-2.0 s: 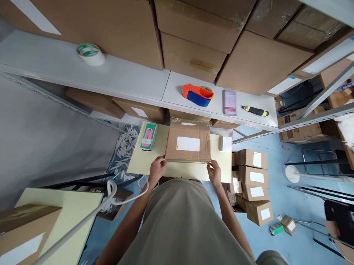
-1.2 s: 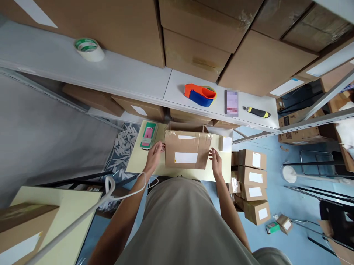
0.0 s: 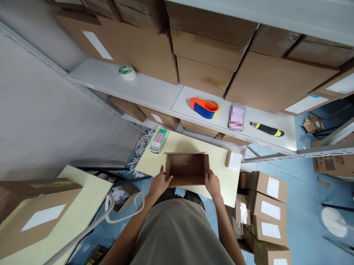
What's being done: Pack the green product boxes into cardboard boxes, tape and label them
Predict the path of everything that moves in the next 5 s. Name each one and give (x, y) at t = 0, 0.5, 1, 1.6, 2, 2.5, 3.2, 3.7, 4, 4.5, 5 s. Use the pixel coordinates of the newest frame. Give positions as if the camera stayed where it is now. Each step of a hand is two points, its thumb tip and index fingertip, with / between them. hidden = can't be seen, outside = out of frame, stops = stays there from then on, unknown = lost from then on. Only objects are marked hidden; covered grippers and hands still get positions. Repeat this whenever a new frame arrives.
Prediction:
small cardboard box: (187, 169) (167, 185) outside outside outside outside outside stops
clear plastic air cushion: hidden hidden hidden hidden hidden hidden (2, 226) outside outside outside outside
left hand: (171, 175)/(162, 165) (157, 184)/(150, 173) (53, 253)/(48, 251) outside outside outside outside outside outside outside outside
right hand: (207, 172)/(205, 172) (196, 179)/(195, 180) (101, 206)/(111, 206) (49, 228)/(65, 226) (48, 222)/(62, 220) outside outside/(6, 213) outside outside outside outside

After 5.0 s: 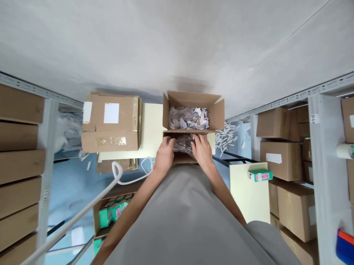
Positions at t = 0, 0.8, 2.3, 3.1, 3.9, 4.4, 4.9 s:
small cardboard box: (185, 149) (185, 149) (206, 178) (257, 223) (276, 225) (292, 240) (280, 227)
green product box: (261, 176) (261, 176) (261, 176) (261, 176) (261, 176) (265, 174) (269, 178)
clear plastic air cushion: (183, 144) (192, 144) (226, 208) outside outside stops
left hand: (169, 147)/(175, 139) (173, 144)/(174, 137) (183, 163)/(185, 155) (244, 199)/(250, 193) (271, 199)/(264, 195) (256, 181)/(255, 173) (261, 185)/(258, 177)
right hand: (194, 142)/(192, 135) (195, 150)/(195, 141) (221, 191)/(223, 179) (248, 235)/(252, 225) (274, 242)/(277, 235) (290, 258)/(289, 249) (273, 229)/(274, 223)

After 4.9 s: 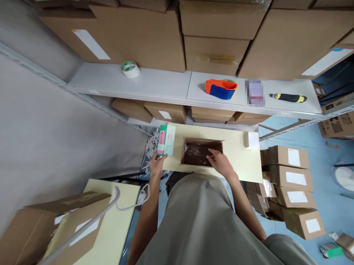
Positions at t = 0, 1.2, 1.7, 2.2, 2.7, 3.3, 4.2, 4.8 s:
small cardboard box: (202, 152) (202, 152) (202, 152) (199, 153) (193, 157) (97, 237) outside outside
green product box: (165, 140) (199, 155) (198, 150) (197, 155) (190, 159) (103, 238) outside outside
clear plastic air cushion: (198, 152) (198, 152) (198, 152) (198, 152) (170, 162) hidden hidden hidden
clear plastic air cushion: hidden hidden hidden hidden hidden hidden outside (61, 240)
left hand: (167, 153)/(164, 151) (187, 158)/(192, 152) (188, 155)/(190, 147) (180, 147)/(181, 139) (170, 159)/(172, 159) outside outside (63, 242)/(54, 235)
right hand: (208, 156)/(206, 149) (210, 162)/(209, 150) (212, 156)/(209, 145) (216, 154)/(216, 149) (218, 155)/(219, 158) (127, 201)/(133, 199) (85, 232)/(94, 225) (92, 230)/(102, 225)

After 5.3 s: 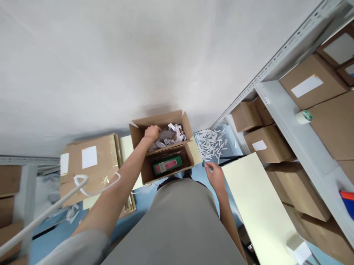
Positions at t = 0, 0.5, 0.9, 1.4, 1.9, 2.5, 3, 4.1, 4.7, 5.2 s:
small cardboard box: (168, 163) (168, 163) (168, 163) (168, 163) (168, 163) (168, 163) (166, 162) (225, 186) (280, 204) (282, 204)
green product box: (168, 165) (168, 165) (168, 165) (168, 165) (168, 165) (168, 165) (164, 165) (217, 183) (270, 198) (272, 201)
clear plastic air cushion: (165, 136) (156, 141) (157, 162) (161, 171) (163, 163) (165, 161) (162, 162) (227, 183) (296, 208) (304, 212)
left hand: (159, 135)/(161, 133) (146, 144)/(146, 145) (134, 161)/(135, 163) (151, 175)/(149, 162) (152, 167)/(155, 162) (152, 166)/(153, 160) (146, 168)/(139, 167) (206, 172)/(203, 174) (260, 180)/(257, 181) (267, 198)/(266, 190)
right hand: (206, 165)/(205, 165) (184, 154)/(186, 148) (172, 158)/(174, 148) (174, 164)/(173, 155) (180, 155)/(176, 153) (178, 164)/(177, 161) (190, 153)/(192, 152) (244, 195)/(241, 198) (291, 223)/(285, 225) (283, 210)/(282, 205)

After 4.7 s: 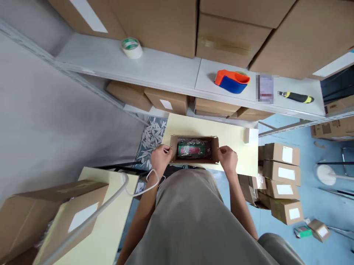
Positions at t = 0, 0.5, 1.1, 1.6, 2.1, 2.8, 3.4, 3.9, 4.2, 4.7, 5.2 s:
orange and blue tape dispenser: (232, 82) (232, 82) (232, 82) (232, 82) (232, 82) (229, 81) (196, 138) (193, 151) (194, 154) (206, 160) (201, 142)
left hand: (171, 147)/(170, 150) (188, 153)/(186, 146) (184, 148)/(185, 138) (180, 144)/(182, 144) (183, 139)/(185, 139) (214, 102)/(218, 101) (192, 149)/(191, 147) (180, 143)/(182, 145) (183, 146)/(182, 146) (170, 147)/(170, 149) (172, 144)/(173, 146)
right hand: (218, 147)/(218, 151) (208, 144)/(207, 139) (215, 147)/(221, 135) (211, 147)/(210, 146) (212, 142)/(212, 142) (229, 89)/(232, 83) (192, 146)/(193, 143) (193, 160)/(194, 154) (194, 160)/(201, 157) (205, 164)/(214, 162) (199, 147)/(212, 142)

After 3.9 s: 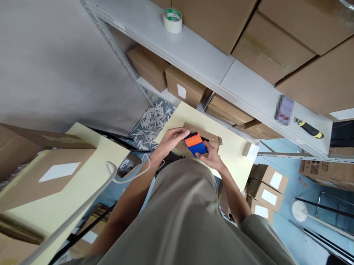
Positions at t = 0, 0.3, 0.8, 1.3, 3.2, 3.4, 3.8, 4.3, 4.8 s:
orange and blue tape dispenser: (196, 144) (197, 147) (209, 156) (207, 138) (200, 140) (201, 142) (201, 141) (202, 141) (239, 151)
left hand: (190, 131)/(189, 134) (192, 134)/(189, 136) (177, 132)/(175, 134) (178, 130)/(177, 133) (176, 129)/(176, 130) (180, 130)/(179, 133) (179, 128)/(178, 124) (187, 125)/(191, 125) (189, 126)/(190, 124)
right hand: (194, 153)/(196, 148) (196, 153)/(202, 152) (208, 160)/(215, 161) (205, 142)/(218, 142) (198, 141)/(203, 143) (197, 142)/(203, 144) (195, 143)/(203, 145) (196, 142)/(205, 144) (236, 153)/(246, 157)

